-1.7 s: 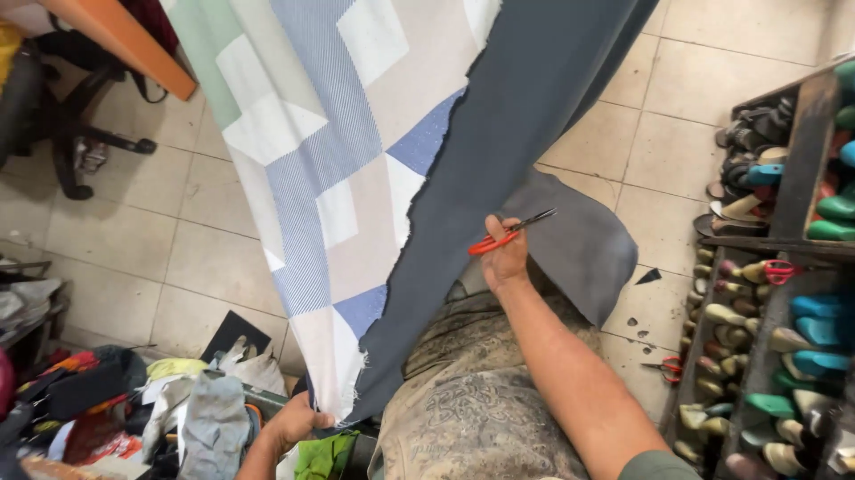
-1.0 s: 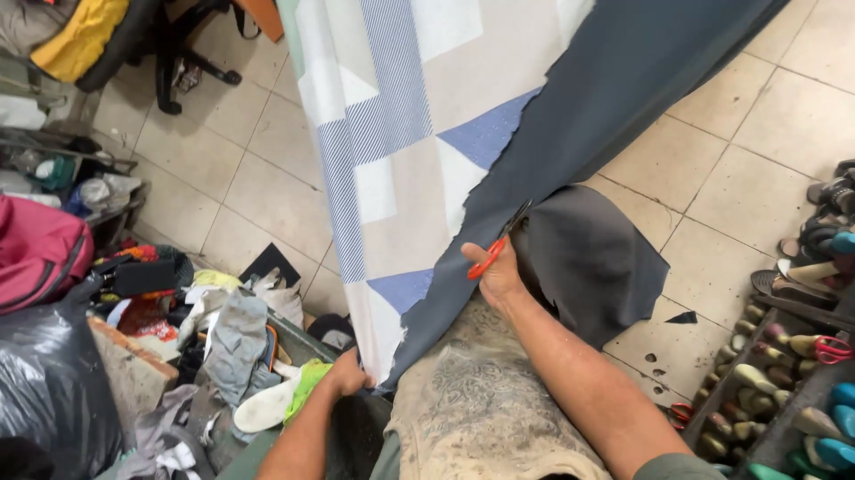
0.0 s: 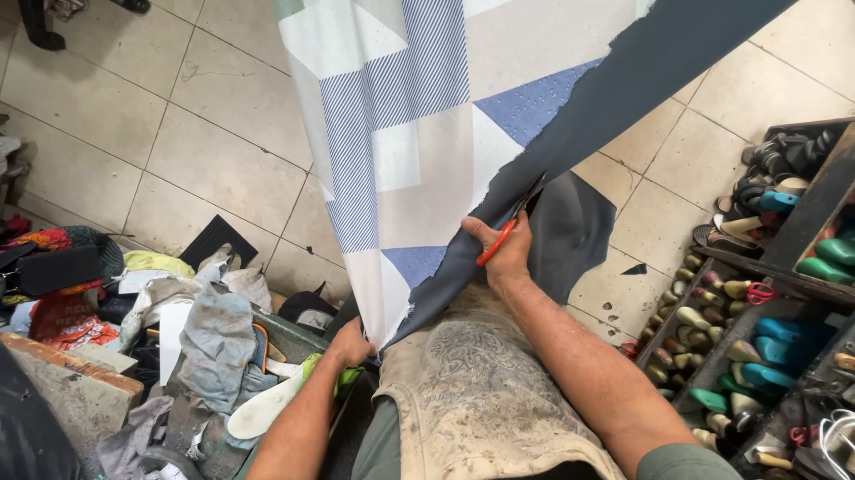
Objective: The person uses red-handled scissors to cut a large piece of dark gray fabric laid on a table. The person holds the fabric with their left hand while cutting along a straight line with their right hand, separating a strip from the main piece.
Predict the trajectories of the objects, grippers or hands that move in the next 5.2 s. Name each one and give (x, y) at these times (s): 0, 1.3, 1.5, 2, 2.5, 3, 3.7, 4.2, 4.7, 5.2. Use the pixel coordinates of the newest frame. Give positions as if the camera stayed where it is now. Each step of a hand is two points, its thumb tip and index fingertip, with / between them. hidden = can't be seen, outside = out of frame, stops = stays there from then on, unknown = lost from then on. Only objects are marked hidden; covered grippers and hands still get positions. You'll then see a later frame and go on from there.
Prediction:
red-handled scissors: (509, 227) (507, 228) (514, 230) (546, 273) (537, 233) (547, 245) (546, 239) (549, 234) (553, 225) (557, 209)
dark gray fabric: (601, 113) (617, 117) (630, 124) (639, 118) (635, 133) (633, 125) (638, 107) (640, 99) (643, 92) (649, 80)
geometric patterned cloth: (421, 133) (472, 68) (493, 69) (496, 36) outside outside outside outside outside outside
left hand: (379, 348)/(367, 319) (478, 239)/(478, 208) (484, 228)/(491, 220) (460, 218)/(472, 217) (457, 221)/(469, 219) (457, 220)/(468, 222) (452, 217)/(458, 220) (452, 220)/(455, 224) (443, 209)/(442, 216) (446, 210)/(446, 216)
right hand: (462, 220)/(499, 205) (462, 222)/(489, 208) (472, 226)/(494, 216) (532, 258)/(522, 252) (546, 217)/(517, 219) (552, 233)/(526, 233) (555, 222)/(527, 227) (553, 215)/(528, 223) (560, 207)/(533, 214) (560, 190)/(538, 210)

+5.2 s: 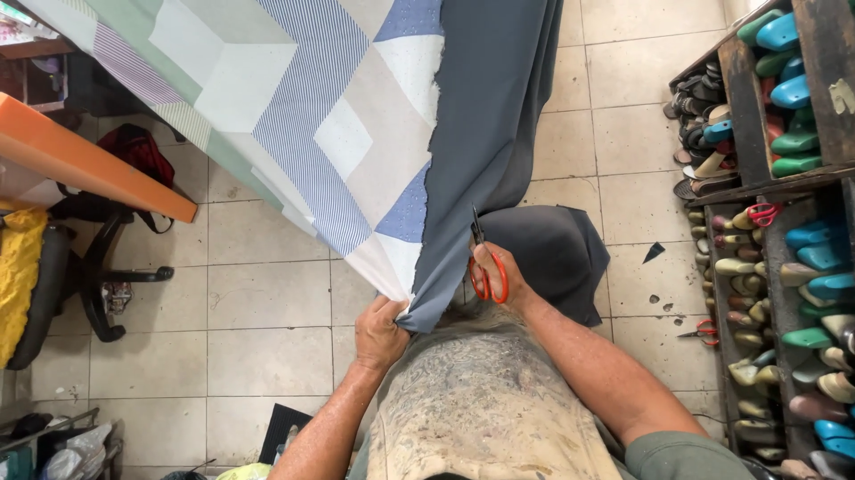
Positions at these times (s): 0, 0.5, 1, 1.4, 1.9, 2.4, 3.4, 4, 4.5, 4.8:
red-handled scissors: (485, 259) (487, 262) (491, 279) (491, 273) (491, 265) (494, 267) (489, 249) (495, 232) (498, 224) (497, 220)
dark gray fabric: (481, 147) (478, 146) (487, 169) (488, 165) (483, 155) (483, 151) (485, 139) (486, 132) (488, 121) (486, 118)
geometric patterned cloth: (307, 113) (303, 114) (312, 126) (303, 114) (302, 108) (302, 110) (297, 99) stops
left hand: (403, 306)/(406, 310) (397, 310)/(403, 310) (402, 332)/(423, 311) (398, 334)/(422, 311) (399, 329)/(421, 310) (401, 329)/(420, 316) (400, 330)/(415, 336) (400, 330)/(413, 335) stops
right hand: (476, 245)/(473, 267) (483, 247)/(472, 262) (490, 260)/(475, 270) (482, 258)/(479, 284) (480, 253)/(478, 274) (487, 252)/(480, 272) (479, 238)/(470, 246) (490, 220)/(474, 232) (489, 211)/(479, 226) (491, 207)/(478, 222)

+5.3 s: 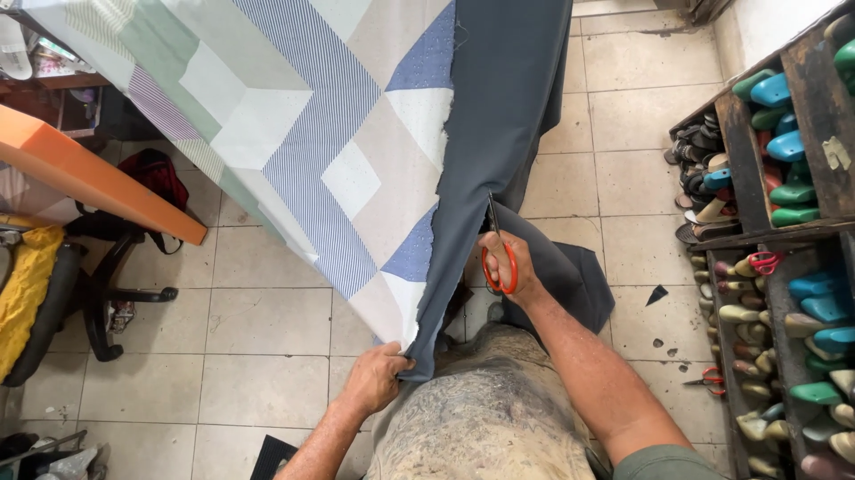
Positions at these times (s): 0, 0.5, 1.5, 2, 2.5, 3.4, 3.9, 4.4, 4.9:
red-handled scissors: (498, 247) (498, 232) (497, 205) (497, 189) (497, 176) (505, 173) (504, 161) (503, 153) (499, 130)
dark gray fabric: (492, 153) (494, 142) (510, 118) (512, 105) (510, 93) (511, 91) (503, 81) (511, 69) (508, 46)
geometric patterned cloth: (301, 140) (298, 137) (299, 126) (296, 123) (295, 119) (301, 122) (306, 125) (305, 115) (299, 105)
left hand: (395, 370)/(409, 366) (389, 368)/(407, 363) (390, 367)/(406, 360) (397, 360)/(404, 359) (395, 360)/(406, 358) (393, 356)/(403, 358) (398, 349)/(407, 356) (393, 351)/(402, 354) (390, 352)/(397, 354)
right hand: (486, 233)/(481, 249) (491, 217)/(481, 235) (488, 187)/(482, 209) (483, 172)/(495, 197) (481, 158)/(494, 184) (493, 160)/(496, 188) (487, 147)/(499, 172) (490, 138)/(499, 165) (486, 113)/(494, 144)

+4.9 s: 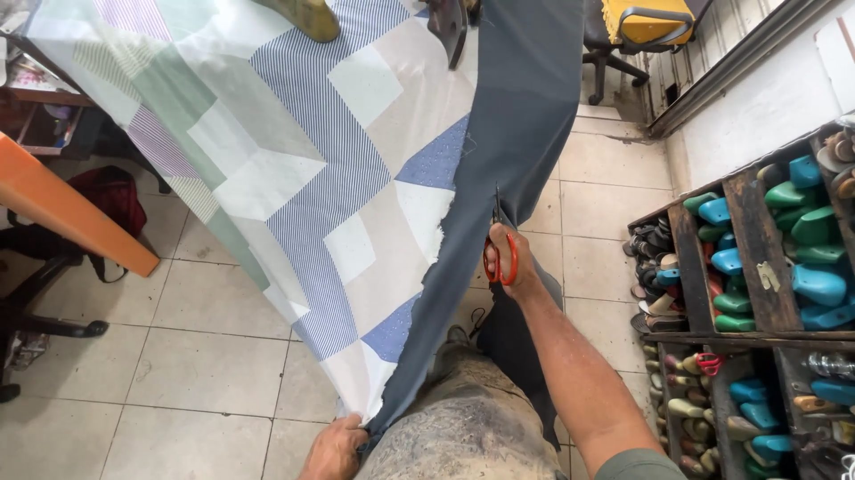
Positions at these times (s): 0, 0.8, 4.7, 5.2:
red-handled scissors: (501, 241) (504, 218) (533, 131) (536, 151)
right hand: (491, 224)/(494, 252) (494, 198)/(500, 227) (532, 95)/(516, 130) (518, 133)/(519, 150)

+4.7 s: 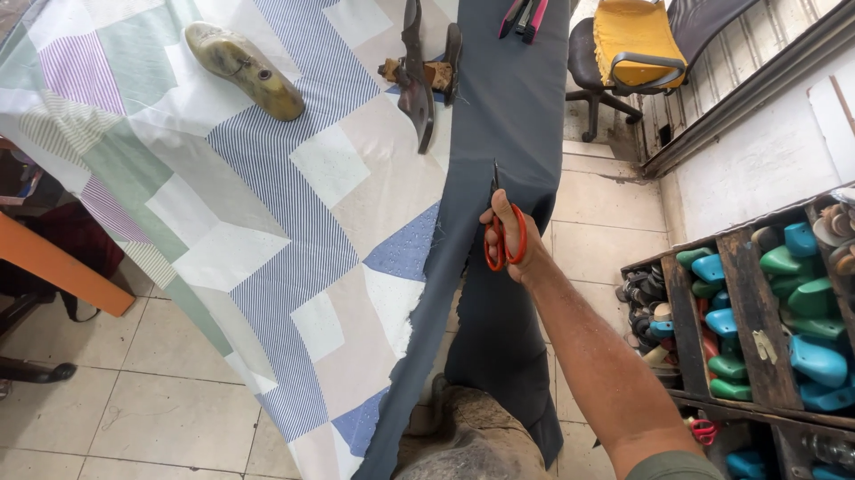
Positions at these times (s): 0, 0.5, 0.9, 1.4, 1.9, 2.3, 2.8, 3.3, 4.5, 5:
red-handled scissors: (502, 224) (506, 243) (489, 278) (472, 258) (471, 263) (502, 275) (504, 249) (503, 238) (503, 239) (506, 249)
dark gray fabric: hidden hidden hidden (507, 168) (510, 147) (505, 143) (511, 132) stops
geometric patterned cloth: hidden hidden hidden (294, 206) (303, 148) (284, 116) (286, 93) stops
right hand: (500, 189)/(484, 220) (486, 225)/(489, 239) (468, 275)/(487, 262) (446, 262)/(458, 252) (450, 272)/(457, 255) (488, 258)/(477, 272) (495, 227)/(481, 246) (498, 214)/(482, 239) (502, 215)/(486, 248) (503, 229)/(485, 249)

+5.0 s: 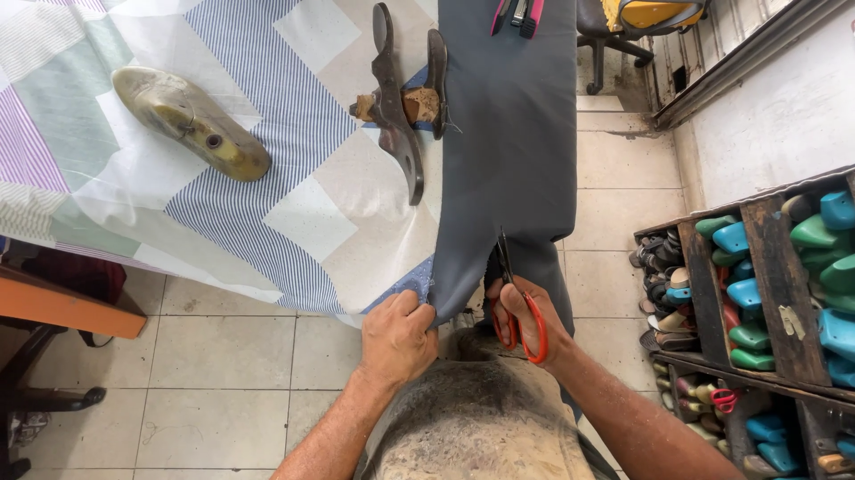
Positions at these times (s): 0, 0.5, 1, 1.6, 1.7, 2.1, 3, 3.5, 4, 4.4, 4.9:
red-handled scissors: (514, 301) (513, 293) (513, 278) (510, 279) (510, 269) (509, 257) (512, 230) (520, 223) (520, 220) (519, 205) (518, 193)
dark gray fabric: (510, 167) (510, 165) (511, 160) (508, 161) (508, 162) (510, 159) (507, 147) (512, 135) (510, 130) (512, 125) (512, 114)
geometric patterned cloth: (238, 160) (240, 160) (238, 159) (239, 160) (238, 160) (237, 162) (232, 158) (245, 141) (253, 133) stops
left hand: (421, 323)/(420, 331) (423, 322)/(420, 332) (427, 320)/(423, 332) (425, 320)/(423, 331) (425, 319)/(423, 331) (425, 319)/(424, 329) (412, 320)/(416, 334) (425, 304)/(420, 328) (428, 316)/(421, 330) (424, 326)/(420, 334) (426, 329)/(423, 336)
right hand: (509, 280)/(491, 299) (508, 269)/(494, 292) (505, 255)/(492, 279) (506, 251)/(491, 277) (506, 239)/(488, 269) (505, 221)/(488, 257) (499, 192)/(492, 234) (518, 184)/(494, 234) (515, 185)/(496, 232) (513, 164)/(496, 217) (508, 152)/(498, 205)

